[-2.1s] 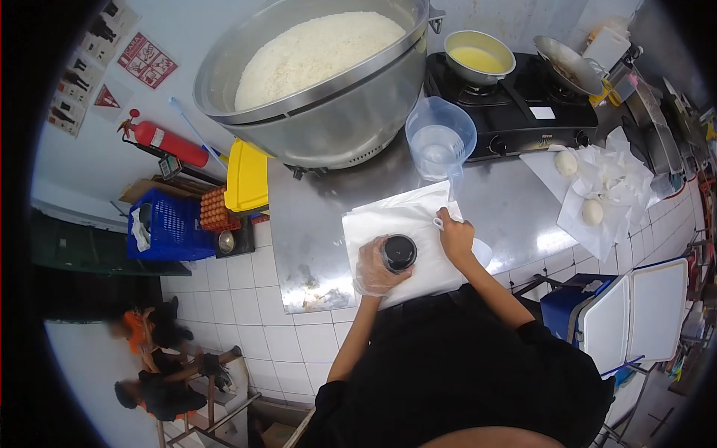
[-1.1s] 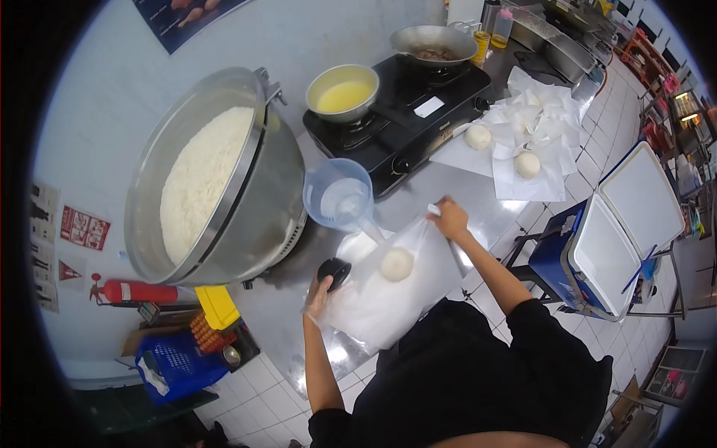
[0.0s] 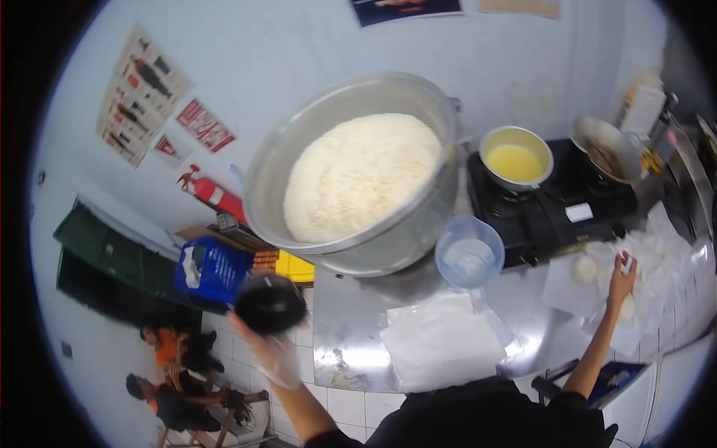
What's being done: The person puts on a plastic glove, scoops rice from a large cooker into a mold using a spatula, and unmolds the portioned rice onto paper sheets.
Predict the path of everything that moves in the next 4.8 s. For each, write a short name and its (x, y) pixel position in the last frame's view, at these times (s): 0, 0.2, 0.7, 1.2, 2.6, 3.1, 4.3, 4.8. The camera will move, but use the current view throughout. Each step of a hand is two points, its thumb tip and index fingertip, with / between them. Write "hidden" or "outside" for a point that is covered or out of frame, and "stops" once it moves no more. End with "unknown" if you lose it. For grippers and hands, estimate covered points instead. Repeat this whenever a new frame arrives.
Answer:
black rice mold cup: (270, 305) (267, 162) (361, 172) (379, 203) (372, 201) (329, 141) (315, 126) (327, 137)
white rice spatula: (625, 265) (619, 246) (621, 231) (630, 223) (643, 210) (400, 120) (333, 72) (322, 108)
molded rice ball: hidden hidden hidden hidden (375, 201) (332, 138) (313, 123) (326, 139)
left hand: (234, 306)/(263, 273) (255, 155)/(253, 152) (369, 179)/(348, 167) (389, 209)/(368, 201) (373, 170)/(364, 184) (292, 114)/(328, 119) (278, 103)/(316, 103) (282, 100)/(325, 105)
right hand: (618, 255)/(624, 253) (611, 236)/(616, 234) (613, 219)/(617, 216) (623, 215)/(627, 214) (636, 199)/(642, 192) (368, 16)/(374, 7) outside (309, 29)/(315, 20)

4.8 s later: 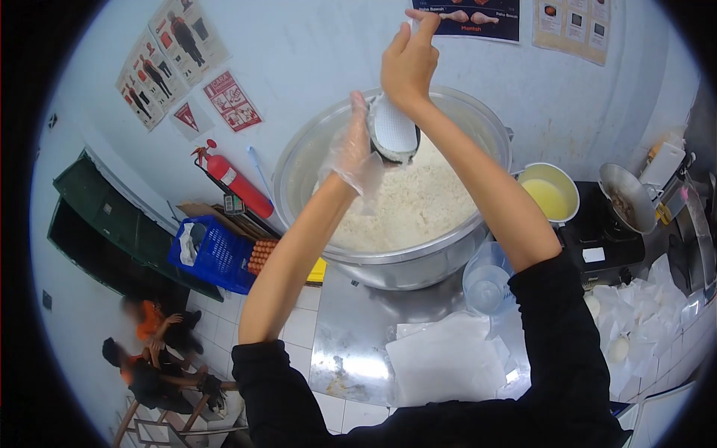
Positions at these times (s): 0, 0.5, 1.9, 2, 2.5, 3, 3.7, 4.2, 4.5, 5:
black rice mold cup: (394, 141) (336, 260) (438, 382) (437, 382) (436, 381) (438, 382) (440, 334) (433, 335) (435, 334) (420, 334)
white rice spatula: (397, 110) (612, 175) (480, 368) (485, 365) (487, 359) (486, 359) (538, 359) (605, 368) (642, 350) (590, 360)
white paper sheet: (445, 361) (445, 361) (445, 361) (445, 361) (445, 361) (445, 361) (464, 375) (554, 360) (592, 358) (595, 365)
molded rice ball: (392, 143) (334, 259) hidden hidden hidden hidden (469, 378) (556, 360) (594, 356) (609, 354)
left hand: (358, 90)/(394, 107) (304, 281)/(358, 249) (446, 392)/(440, 368) (444, 393)/(437, 370) (443, 397)/(434, 361) (443, 396)/(423, 358) (430, 335)/(441, 317) (434, 337)/(416, 323) (431, 335)/(421, 324) (402, 336)/(409, 323)
right hand: (403, 23)/(410, 16) (644, 162)/(629, 151) (470, 370)/(479, 359) (469, 373)/(480, 359) (469, 372)/(480, 353) (471, 368)/(483, 355) (525, 358)/(530, 360) (603, 362)/(608, 362) (637, 345)/(641, 345) (589, 357)/(601, 345)

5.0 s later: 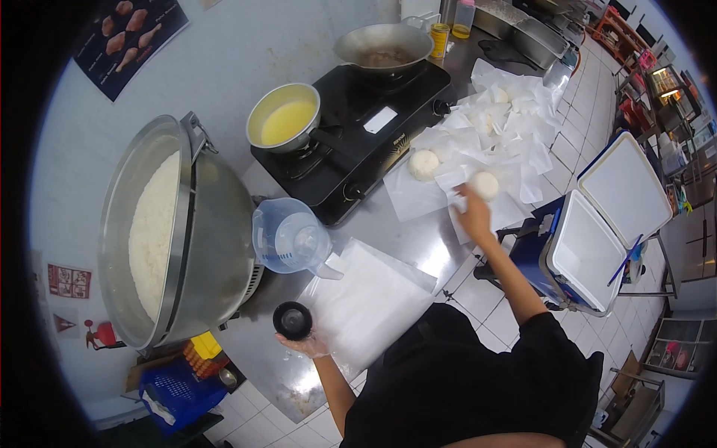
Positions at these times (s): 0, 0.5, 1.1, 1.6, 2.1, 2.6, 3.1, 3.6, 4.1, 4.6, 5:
black rice mold cup: (292, 320) (291, 322) (291, 321) (290, 321) (271, 347) (67, 312) (131, 223) (169, 174) (175, 176) (185, 178) (174, 234)
white rice spatula: (463, 207) (471, 204) (475, 181) (482, 182) (470, 137) (461, 108) (444, 104) (440, 99) (436, 101) (441, 104) (439, 92)
left hand: (277, 336)/(279, 319) (274, 338)/(278, 319) (274, 337)/(278, 317) (273, 338)/(278, 317) (254, 362)/(259, 334) (69, 332)/(64, 308) (119, 206)/(116, 229) (174, 171)/(159, 178) (180, 171)/(172, 192) (189, 175)/(183, 194) (152, 209)/(168, 220)
right hand: (460, 206)/(461, 187) (440, 185)/(430, 173) (434, 170)/(422, 159) (446, 159)/(431, 142) (462, 141)/(464, 124) (457, 108)/(461, 98) (433, 102)/(439, 91) (429, 96)/(435, 85) (425, 100)/(431, 90) (433, 103)/(440, 93) (430, 91)/(437, 83)

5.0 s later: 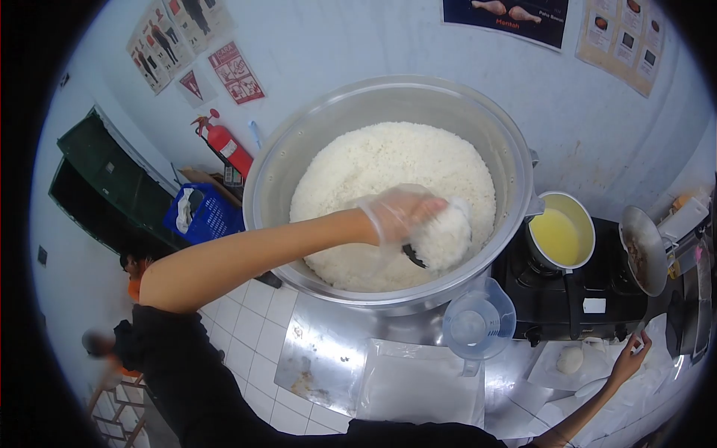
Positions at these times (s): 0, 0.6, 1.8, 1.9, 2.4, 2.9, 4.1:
black rice mold cup: (431, 237) (361, 169) (342, 153) (344, 154) (350, 164) (317, 126) (331, 126)
white rice spatula: (639, 339) (616, 227) (457, 203) (424, 154) (398, 98) (321, 108) (286, 111)
molded rice ball: (444, 234) (370, 162) (351, 146) (353, 149) (357, 158) (320, 140) hidden
left hand: (446, 199)/(430, 208) (325, 116)/(362, 138) (294, 107)/(360, 127) (295, 107)/(364, 129) (308, 110)/(367, 134) (278, 98)/(329, 85) (270, 93)/(319, 82)
right hand: (637, 334)/(644, 331) (704, 145)/(665, 134) (487, 197)/(485, 185) (475, 157)/(477, 146) (419, 93)/(424, 121) (394, 130)/(348, 104) (330, 130)/(322, 116)

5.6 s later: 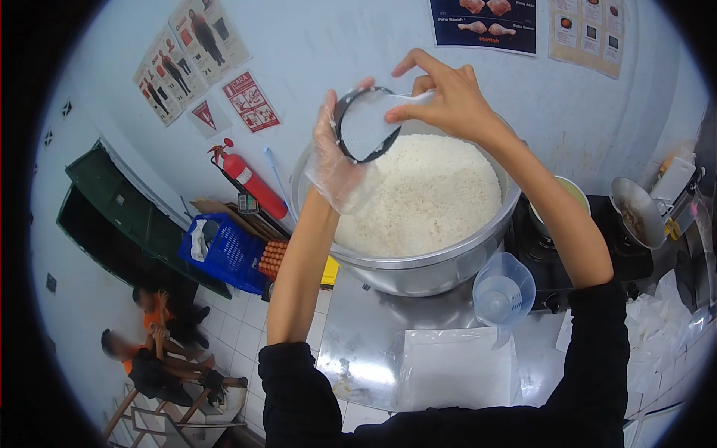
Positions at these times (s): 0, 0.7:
black rice mold cup: (366, 124) (337, 336)
white rice spatula: (383, 114) (593, 258)
molded rice ball: (364, 127) (337, 335)
left hand: (326, 93)/(372, 85) (311, 321)/(337, 305)
right hand: (391, 125)/(403, 78) (570, 291)/(578, 278)

